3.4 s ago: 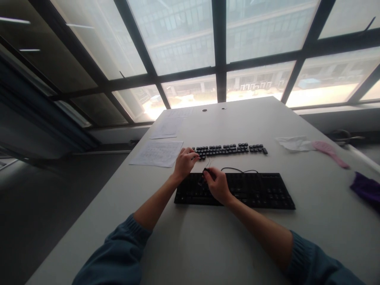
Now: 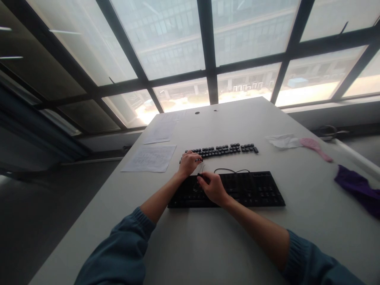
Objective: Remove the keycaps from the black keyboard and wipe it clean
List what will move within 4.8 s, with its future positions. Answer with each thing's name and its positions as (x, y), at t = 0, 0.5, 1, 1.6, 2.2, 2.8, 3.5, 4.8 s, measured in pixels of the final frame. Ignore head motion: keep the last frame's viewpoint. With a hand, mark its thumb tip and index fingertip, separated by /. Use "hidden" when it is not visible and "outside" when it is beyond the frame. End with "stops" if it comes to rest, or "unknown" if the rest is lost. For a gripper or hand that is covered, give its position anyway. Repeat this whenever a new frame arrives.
wire keycap puller: (199, 175) (200, 175) (204, 175) (199, 183) (203, 179) (205, 175) (206, 174) (210, 168)
black keycap: hidden hidden hidden hidden (202, 188) (201, 183) (199, 161) (203, 161)
left hand: (201, 161)/(202, 161) (200, 160)/(201, 159) (193, 178)/(197, 175) (196, 190)/(200, 190) (203, 191)/(203, 188) (201, 188)/(205, 185) (198, 165)/(199, 162) (199, 158)/(200, 157)
right hand: (199, 178)/(199, 182) (198, 178)/(199, 182) (203, 176)/(203, 181) (200, 186)/(198, 190) (203, 180)/(203, 186) (204, 177)/(205, 182) (205, 176)/(205, 180) (211, 169)/(209, 173)

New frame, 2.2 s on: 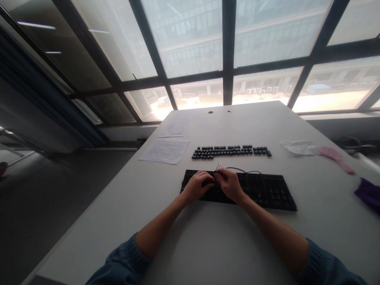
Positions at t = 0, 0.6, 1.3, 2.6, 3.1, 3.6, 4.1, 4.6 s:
wire keycap puller: (216, 173) (217, 170) (218, 169) (223, 164) (217, 172) (218, 173) (217, 176) (220, 173)
black keycap: (214, 182) (213, 177) (212, 157) stops
left hand: (214, 185)/(214, 183) (212, 182)/(216, 180) (211, 160)/(212, 158) (212, 154)/(213, 153) (211, 177)/(216, 177) (210, 178)/(215, 177) (212, 186)/(217, 185) (218, 186)/(219, 181)
right hand: (216, 175)/(215, 180) (217, 172)/(216, 176) (217, 171)/(216, 175) (224, 165)/(221, 168) (218, 174)/(218, 180) (217, 175)/(218, 180) (217, 179)/(215, 182) (221, 174)/(220, 179)

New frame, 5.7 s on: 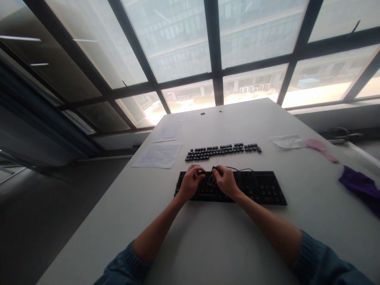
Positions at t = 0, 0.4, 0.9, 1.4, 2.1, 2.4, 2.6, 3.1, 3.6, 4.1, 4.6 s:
wire keycap puller: (213, 169) (214, 169) (215, 168) (217, 169) (211, 179) (213, 177) (213, 176) (215, 172) (218, 170) stops
black keycap: (202, 173) (212, 157) stops
black keycap: hidden hidden hidden hidden hidden hidden (213, 185) (212, 180) (209, 173) (216, 157) (214, 157)
left hand: (204, 174)/(205, 172) (213, 158)/(212, 158) (212, 157)/(211, 156) (209, 175)/(212, 175) (205, 182)/(212, 181) (215, 189)/(215, 186) (216, 188)/(215, 186) (214, 184)/(213, 177) (210, 176)/(210, 173) (217, 158)/(216, 157) (215, 157)/(215, 156)
right hand: (213, 170)/(214, 176) (214, 170)/(213, 174) (213, 169)/(213, 173) (217, 171)/(217, 176) (212, 182)/(210, 186) (214, 178)/(212, 181) (215, 178)/(213, 182) (216, 173)/(216, 179) (217, 171)/(218, 176) (218, 170)/(219, 176) (217, 171)/(217, 174)

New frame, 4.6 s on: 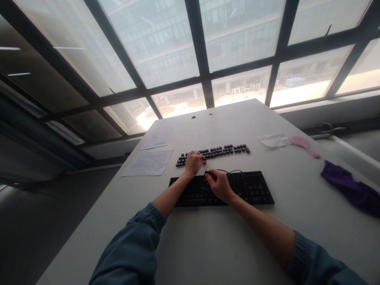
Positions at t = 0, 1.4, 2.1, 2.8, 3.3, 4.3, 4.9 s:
wire keycap puller: (207, 173) (204, 185) (210, 175) (211, 173) (212, 172) (216, 172) (204, 187)
black keycap: hidden hidden (209, 186) (204, 176) (208, 159) (207, 162) (207, 162)
left hand: (206, 161)/(205, 160) (209, 195)/(209, 191) (209, 190)/(210, 182) (205, 178)/(205, 175) (209, 160)/(209, 158) (209, 178)/(211, 178) (205, 186)/(208, 186)
right hand: (206, 175)/(206, 178) (205, 187)/(205, 192) (210, 176)/(211, 181) (211, 174)/(212, 180) (211, 174)/(211, 178) (215, 172)/(215, 177) (206, 190)/(206, 196)

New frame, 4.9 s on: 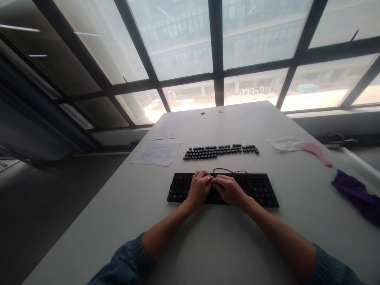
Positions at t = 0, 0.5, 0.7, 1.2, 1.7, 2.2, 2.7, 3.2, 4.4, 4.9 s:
wire keycap puller: (212, 180) (222, 172) (219, 174) (213, 183) (219, 177) (222, 172) (221, 171) (223, 170) (220, 176) (222, 181)
black keycap: hidden hidden hidden hidden (217, 185) (218, 181) (213, 175) (220, 155) stops
left hand: (211, 181)/(214, 181) (220, 193)/(220, 188) (213, 184)/(217, 177) (214, 191)/(218, 188) (217, 188)/(218, 186) (216, 186)/(219, 183) (213, 176)/(215, 174) (220, 156)/(220, 157) (215, 175)/(219, 175) (222, 194)/(223, 189)
right hand: (215, 184)/(213, 190) (222, 174)/(221, 177) (219, 176)/(219, 180) (215, 187)/(212, 191) (220, 178)/(219, 181) (222, 173)/(223, 179) (221, 173)/(221, 178) (222, 172)/(221, 176) (221, 180)/(220, 184) (223, 182)/(221, 186)

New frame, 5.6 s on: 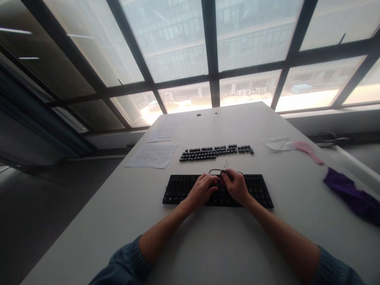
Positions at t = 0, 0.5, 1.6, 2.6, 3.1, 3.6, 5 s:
wire keycap puller: (223, 173) (224, 171) (237, 164) (241, 168) (242, 167) (242, 166) (255, 173)
black keycap: (218, 183) (216, 159) (219, 156) stops
black keycap: hidden hidden hidden (226, 187) (225, 152) (225, 154) (230, 155)
left hand: (217, 187)/(219, 181) (217, 162)/(217, 161) (218, 167)/(220, 166) (224, 188)/(228, 188) (224, 153)/(225, 152) (224, 156)/(225, 155) (253, 196)/(252, 184)
right hand: (222, 174)/(222, 178) (224, 172)/(222, 176) (238, 163)/(236, 168) (242, 167)/(240, 172) (243, 166)/(240, 171) (242, 166)/(239, 171) (256, 175)/(254, 179)

